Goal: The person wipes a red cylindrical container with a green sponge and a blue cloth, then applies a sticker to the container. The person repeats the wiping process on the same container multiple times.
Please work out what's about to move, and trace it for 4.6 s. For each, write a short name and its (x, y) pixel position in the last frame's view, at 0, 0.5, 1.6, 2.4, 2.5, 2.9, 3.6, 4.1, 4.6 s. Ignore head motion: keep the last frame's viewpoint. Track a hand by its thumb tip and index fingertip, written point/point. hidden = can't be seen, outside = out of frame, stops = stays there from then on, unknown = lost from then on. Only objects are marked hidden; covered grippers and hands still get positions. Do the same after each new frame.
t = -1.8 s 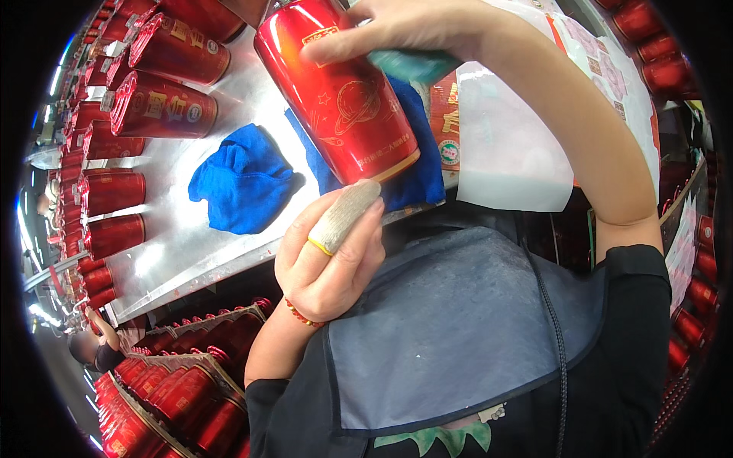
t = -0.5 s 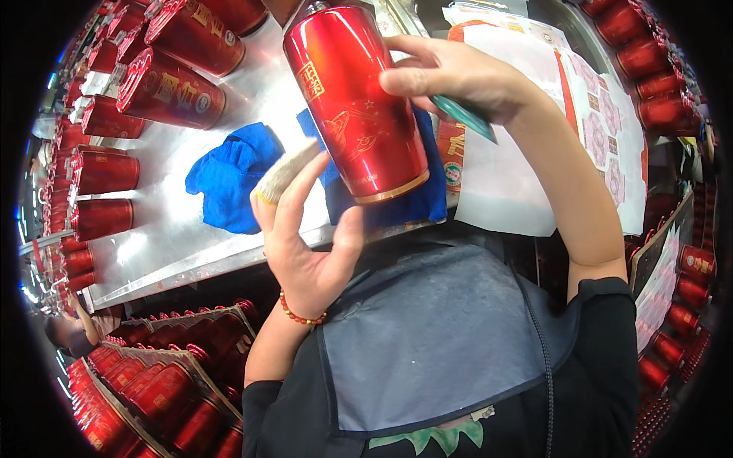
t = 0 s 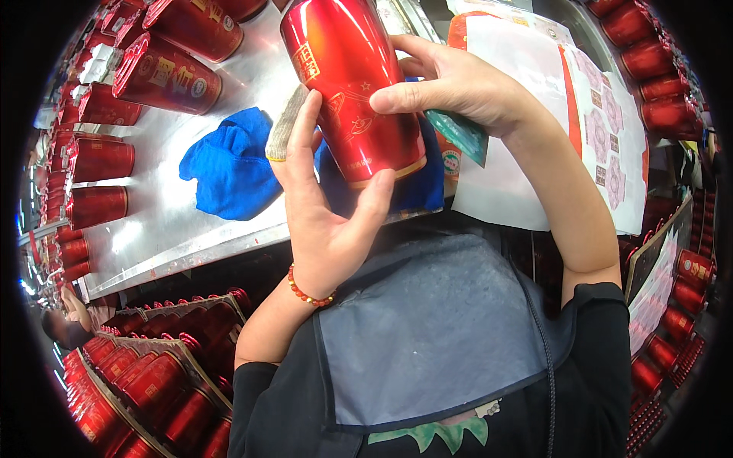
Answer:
green scraper: (460, 134) (452, 139) (446, 102) (455, 139) (454, 142) (452, 138) (453, 135) (455, 133) (457, 100)
left hand: (385, 174)/(310, 95) (389, 179)/(313, 104) (351, 218)/(370, 205) (385, 188)/(312, 113) (383, 196)/(308, 113) (377, 182)/(307, 103) (366, 189)/(304, 112) (346, 215)/(362, 202) (359, 211)/(376, 201)
right hand: (370, 108)/(366, 54) (363, 112)/(365, 51) (358, 92)/(354, 62) (366, 100)/(372, 48) (366, 98)/(371, 54) (360, 98)/(369, 56) (362, 99)/(362, 58) (362, 96)/(365, 61) (380, 68)/(377, 61)

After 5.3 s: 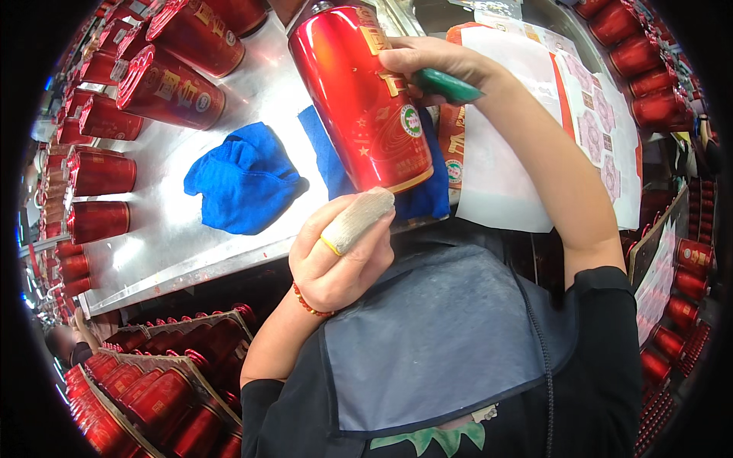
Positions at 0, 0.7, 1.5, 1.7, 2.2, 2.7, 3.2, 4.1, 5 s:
red bottle with gold decals: (361, 100) (340, 107) (356, 105) (356, 104) (355, 103) (350, 106) (335, 108) (349, 106) (290, 105)
green scraper: (448, 86) (409, 110) (440, 78) (427, 96) (421, 103) (417, 110) (409, 113) (464, 91) (373, 40)
left hand: (368, 221)/(387, 210) (362, 226)/(381, 209) (359, 228)/(373, 213) (364, 227)/(381, 210) (374, 225)/(391, 209) (372, 226)/(396, 212) (366, 227)/(389, 207) (381, 185)/(330, 133) (311, 187)/(262, 105)
right hand: (373, 62)/(368, 71) (316, 98)/(343, 65) (364, 58)/(359, 73) (325, 82)/(349, 58) (325, 92)/(347, 55) (321, 92)/(360, 48) (321, 100)/(353, 60) (395, 41)/(385, 53) outside/(342, 44)

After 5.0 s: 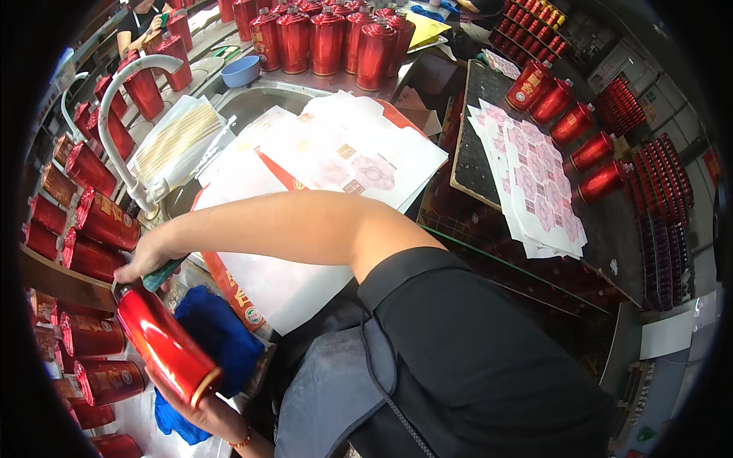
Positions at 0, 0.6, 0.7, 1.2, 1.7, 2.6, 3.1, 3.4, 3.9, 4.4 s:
red bottle with gold decals: (167, 346) (413, 88) (464, 57) (494, 79) (488, 74) hidden hidden hidden hidden hidden
green scraper: (161, 275) (500, 113) (509, 71) (510, 64) outside (132, 51) (106, 146) (186, 168) (278, 180) (203, 281)
left hand: (194, 396)/(147, 367) (248, 403)/(199, 346) (229, 389)/(198, 344) (230, 381)/(212, 352) (243, 364)/(224, 332) (207, 388)/(187, 371) unknown
right hand: (115, 281)/(153, 291) (450, 40)/(444, 36) (487, 21)/(491, 21) (501, 44)/(511, 49) outside (93, 66)/(110, 58) (74, 157)/(80, 152) (148, 161)/(146, 161) (228, 160)/(223, 163) (153, 286)/(142, 285)

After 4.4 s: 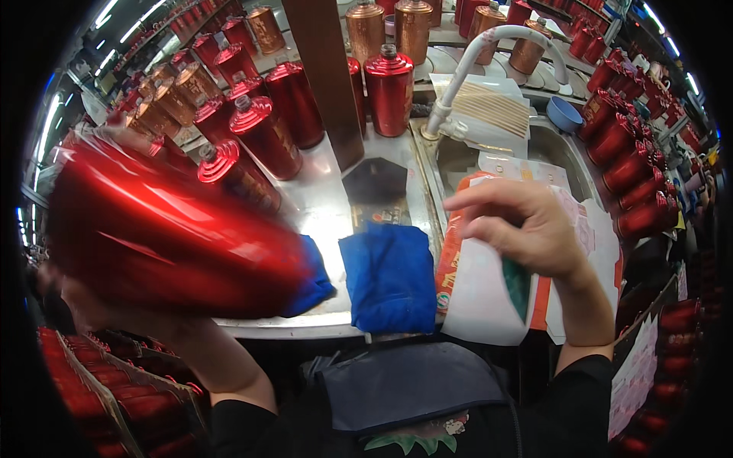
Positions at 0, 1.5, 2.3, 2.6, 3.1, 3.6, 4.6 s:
green scraper: (517, 284) (558, 220) (588, 268) (545, 292) (553, 391) (528, 358) (584, 187)
plain red bottle: (178, 235) (400, 249) (390, 250) (389, 254) (409, 265) (400, 247) (392, 245)
blank white backing sheet: (487, 275) (498, 264) (503, 289) (499, 285) (529, 388) hidden hidden
left hand: (66, 282)/(97, 156) (371, 181)/(387, 186) (385, 189)/(396, 195) (370, 185)/(381, 185) (363, 177)/(381, 176) (368, 174)/(379, 173) (367, 192)/(378, 185)
right hand: (466, 227)/(449, 207) (533, 198)/(541, 184) (555, 235)/(552, 223) (524, 261)/(532, 242) (551, 367)/(560, 360) (527, 331)/(540, 316) (565, 177)/(561, 163)

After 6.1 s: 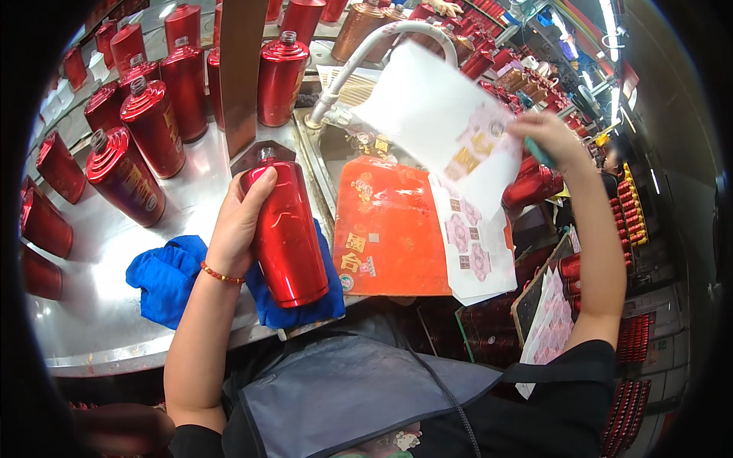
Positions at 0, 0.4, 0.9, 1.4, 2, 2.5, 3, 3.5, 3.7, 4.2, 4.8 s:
green scraper: (536, 151) (478, 271) (456, 317) (452, 177) (435, 178) (424, 180) (421, 183) hidden hidden hidden hidden
white sheet with one printed decal: (441, 124) (410, 233) (404, 243) stops
left hand: (269, 168)/(277, 171) (262, 167)/(273, 165) (248, 168)/(268, 172) (248, 185)/(257, 179) (250, 199)/(242, 190) (253, 200)/(247, 189) stops
right hand: (510, 127)/(507, 130) (453, 245)/(455, 250) (437, 289)/(451, 279) (428, 162)/(431, 160) (420, 178)/(421, 170) (406, 179)/(400, 169) (404, 178)/(401, 169) (400, 180)/(392, 174) (398, 182)/(392, 178) (399, 185)/(396, 183) (399, 186)/(399, 186)

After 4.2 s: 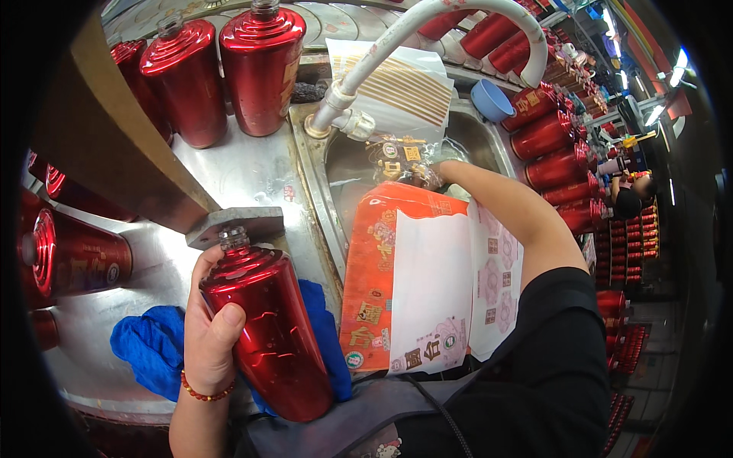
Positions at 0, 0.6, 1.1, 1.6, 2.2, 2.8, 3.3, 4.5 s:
green scraper: hidden hidden (455, 171) (485, 157) (588, 153) (511, 295) (523, 298) (447, 172)
plain red bottle: (268, 332) (269, 331) (270, 331) (274, 328) (279, 318) (277, 320) (276, 320) (273, 325)
stack of printed decal sheets: hidden hidden (480, 180) (497, 171) (560, 190) (444, 307) (444, 298) (448, 308)
clear film with gold decal: (400, 155) (400, 155) (400, 155) (400, 155) (400, 155) (400, 155) (400, 155) (373, 162)
right hand: (423, 187)/(420, 182) (423, 189)/(423, 186) (442, 169)/(443, 165) (480, 130)/(479, 127) (575, 146)/(580, 149) (484, 271)/(481, 273) (489, 290)/(509, 285) (419, 160)/(407, 144)

